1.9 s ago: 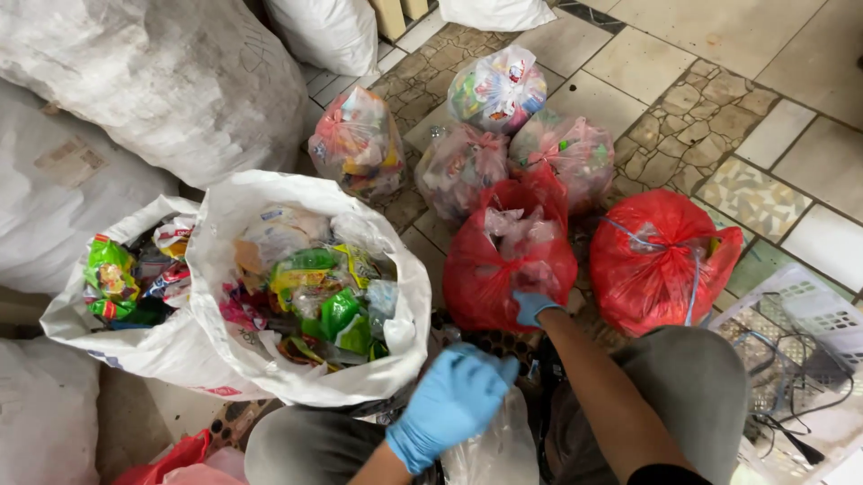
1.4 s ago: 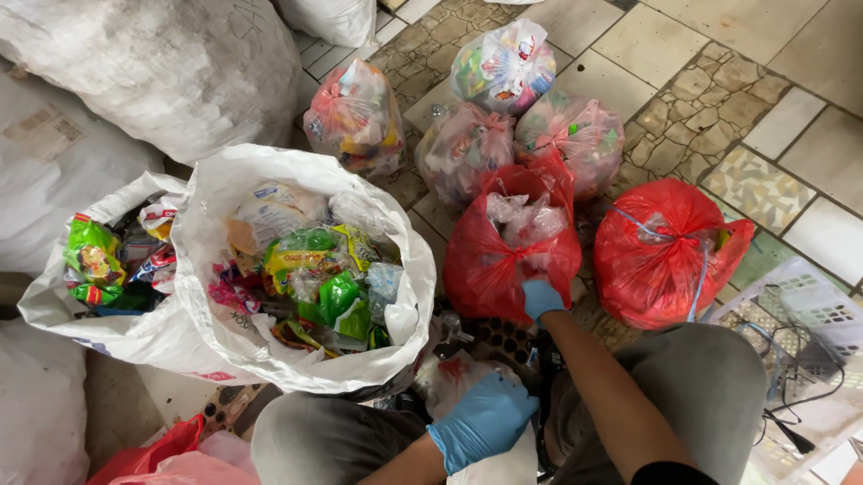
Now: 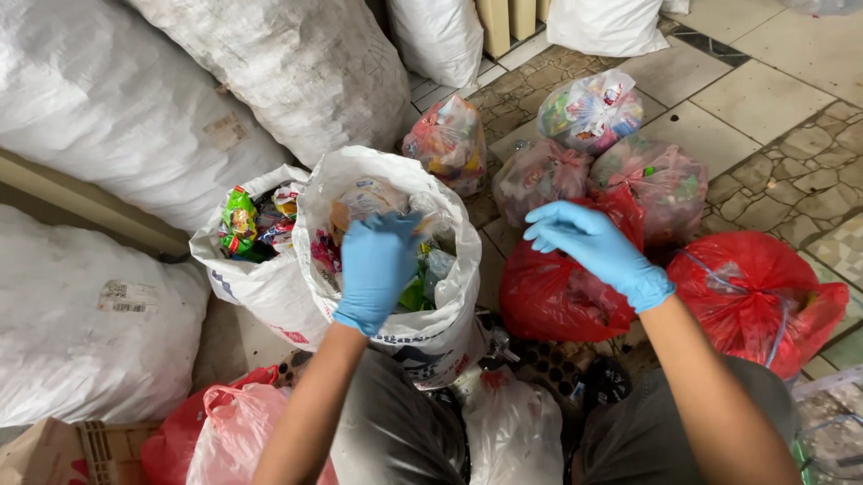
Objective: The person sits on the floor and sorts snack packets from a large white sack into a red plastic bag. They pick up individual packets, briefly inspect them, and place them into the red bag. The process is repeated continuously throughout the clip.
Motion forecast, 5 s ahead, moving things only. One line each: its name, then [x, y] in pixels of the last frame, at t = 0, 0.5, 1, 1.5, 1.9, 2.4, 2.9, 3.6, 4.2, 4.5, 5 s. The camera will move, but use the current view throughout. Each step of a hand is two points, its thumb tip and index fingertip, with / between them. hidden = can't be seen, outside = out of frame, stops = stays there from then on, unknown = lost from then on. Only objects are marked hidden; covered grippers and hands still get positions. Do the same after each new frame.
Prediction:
small clear plastic scrap: hidden hidden hidden hidden [585, 308] [586, 304] [577, 274] [389, 250] hidden hidden hidden
small crumpled translucent wrapper: hidden hidden hidden hidden hidden hidden hidden hidden [585, 303] [579, 304] [508, 229]
left hand: [422, 236]/[418, 224] [411, 303]/[399, 296] [532, 369]/[525, 374] [511, 395]/[527, 388] [509, 396]/[514, 393] [513, 394]/[523, 391] [529, 356]/[547, 343] [396, 247]/[396, 259] [399, 275]/[416, 253] [389, 261]/[409, 241] [471, 276]/[458, 237]
right hand: [539, 231]/[527, 219] [598, 250]/[594, 255] [553, 336]/[559, 334] [562, 316]/[574, 303] [561, 327]/[563, 318] [567, 317]/[569, 321] [581, 270]/[570, 257] [540, 244]/[531, 233] [582, 323]/[582, 320] [578, 298]/[580, 300] [526, 224]/[518, 217]

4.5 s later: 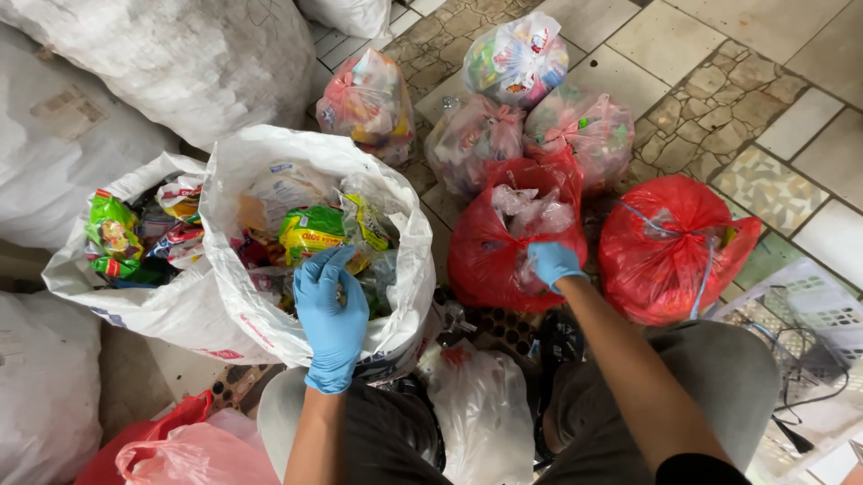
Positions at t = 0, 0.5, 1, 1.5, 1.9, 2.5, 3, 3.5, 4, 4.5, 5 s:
large open white woven sack: [318, 253] [318, 253] [318, 253] [318, 253] [318, 253] [318, 253] [318, 253] [318, 253] [339, 253] [332, 252] [324, 241]
small crumpled translucent wrapper: [531, 265] [471, 211] [330, 239] hidden hidden hidden hidden hidden hidden hidden hidden
clear plastic bag: hidden hidden hidden [546, 219] [535, 210] [533, 199] [493, 146] [355, 235] [336, 278] [346, 279] [358, 280]
left hand: [333, 270]/[355, 243] [446, 284]/[427, 241] [341, 248]/[341, 238] [360, 291]/[365, 276] [327, 285]/[339, 252] [327, 279]/[335, 250] [384, 279]/[378, 246] [373, 238]/[372, 224] [381, 283]/[367, 265] [377, 294]/[350, 255] [368, 254]/[350, 250]
right hand: [531, 260]/[532, 261] [492, 204]/[480, 196] [518, 214]/[455, 210] [536, 166]/[518, 160] [552, 208]/[549, 199] [553, 198]/[548, 186] [551, 183]/[546, 165] [473, 245]/[444, 209] [517, 202]/[496, 189] [549, 214]/[544, 202] [570, 206]/[566, 197]

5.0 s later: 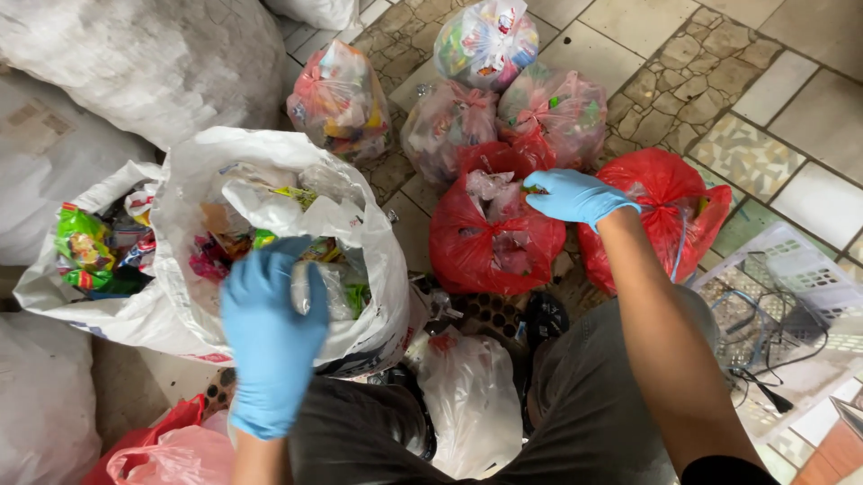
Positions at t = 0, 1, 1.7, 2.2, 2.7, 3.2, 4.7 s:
crumpled whitish plastic film: hidden [498, 195] [521, 190] [516, 106] [255, 161] [321, 228] [325, 237]
left hand: [310, 265]/[291, 262] [467, 393]/[474, 373] [463, 371]/[475, 354] [501, 278]/[530, 233] [287, 202]/[255, 124] [370, 284]/[352, 210] [341, 249]/[318, 215]
right hand: [528, 198]/[526, 189] [493, 217]/[505, 176] [531, 184]/[537, 176] [541, 115]/[555, 85] [300, 184]/[259, 124] [370, 235]/[397, 215] [512, 216]/[511, 210]

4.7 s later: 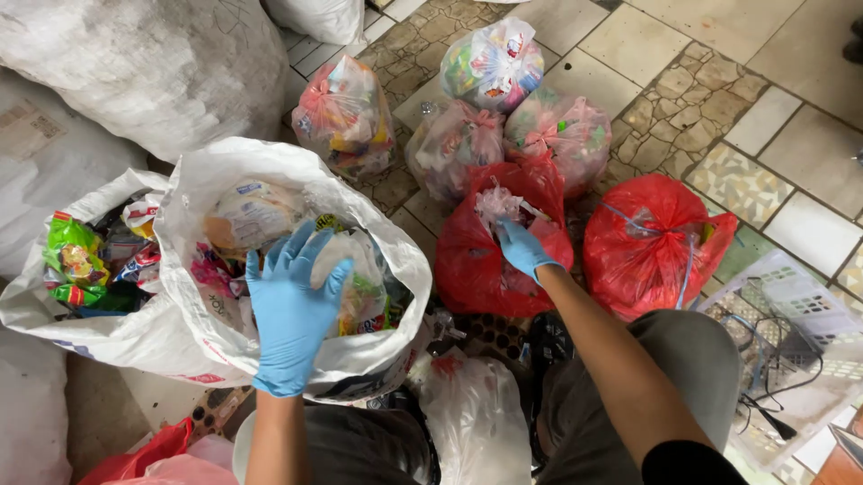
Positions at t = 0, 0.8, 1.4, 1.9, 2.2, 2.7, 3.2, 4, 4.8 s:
white wrapper with red and blue print: hidden [492, 223] [509, 201] [493, 161] [436, 216] [252, 212] [252, 245] stops
crumpled clear wrapper: hidden hidden hidden hidden hidden hidden hidden [500, 271] [532, 222]
left hand: [353, 269]/[331, 235] [326, 245]/[330, 229] [329, 240]/[330, 221] [422, 262]/[372, 196] [438, 231]/[391, 170] [298, 246]/[303, 213] [308, 274]/[308, 247] [344, 261]/[357, 240] [357, 259]/[366, 244]
right hand: [511, 237]/[510, 231] [480, 236]/[487, 239] [524, 200]/[535, 200] [507, 161]/[529, 151] [429, 244]/[428, 237] [442, 220]/[431, 220] [494, 198]/[492, 199] [495, 278]/[495, 272] [534, 224]/[534, 224]

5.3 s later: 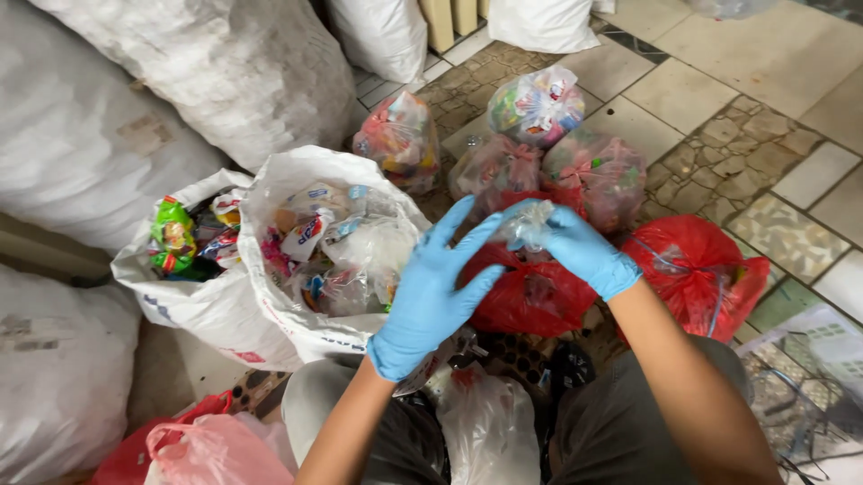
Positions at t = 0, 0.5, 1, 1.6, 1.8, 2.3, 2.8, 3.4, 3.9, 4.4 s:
crumpled clear wrapper: [523, 224] [390, 240] [380, 265] hidden hidden hidden hidden hidden hidden hidden
small white wrapper: hidden hidden hidden hidden hidden [522, 234] [535, 229] [545, 201] [473, 270] hidden
left hand: [494, 266]/[500, 217] [397, 230]/[414, 221] [382, 284]/[391, 259] [372, 253]/[374, 216] [373, 255]/[378, 221] [384, 261]/[392, 229] [381, 254]/[390, 227] [387, 277]/[403, 254] [453, 283]/[458, 275] [381, 259]/[397, 228]
right hand: [511, 228]/[503, 218] [506, 234]/[490, 227] [553, 196]/[540, 192] [555, 225]/[550, 223] [557, 235]/[553, 229] [533, 248]/[521, 230] [546, 230]/[544, 230] [563, 196]/[576, 173] [481, 263]/[475, 253] [519, 212]/[509, 210]

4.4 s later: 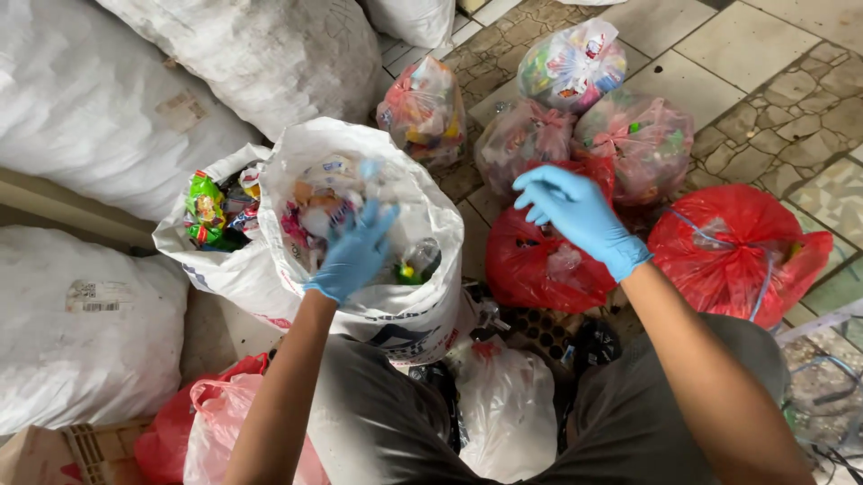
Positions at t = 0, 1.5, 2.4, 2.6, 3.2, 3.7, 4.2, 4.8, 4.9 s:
large open white woven sack: [360, 240] [371, 249] [356, 244] [356, 244] [356, 244] [356, 244] [380, 249] [354, 241] [354, 241]
crumpled white plastic piece: hidden [564, 248] [566, 268] [564, 271] [516, 168] [369, 202] hidden hidden hidden
left hand: [385, 239]/[401, 207] [408, 279]/[401, 255] [357, 332]/[376, 316] [345, 321]/[359, 311] [434, 291]/[448, 250] [375, 187]/[387, 187] [388, 255]/[379, 235] [362, 247]/[363, 222] [354, 241]/[352, 219]
right hand: [524, 190]/[514, 189] [477, 254]/[488, 273] [565, 274]/[564, 266] [560, 279]/[560, 279] [565, 186]/[547, 174] [525, 221]/[494, 206] [524, 216]/[498, 216] [562, 173]/[544, 181] [565, 169]/[547, 176]

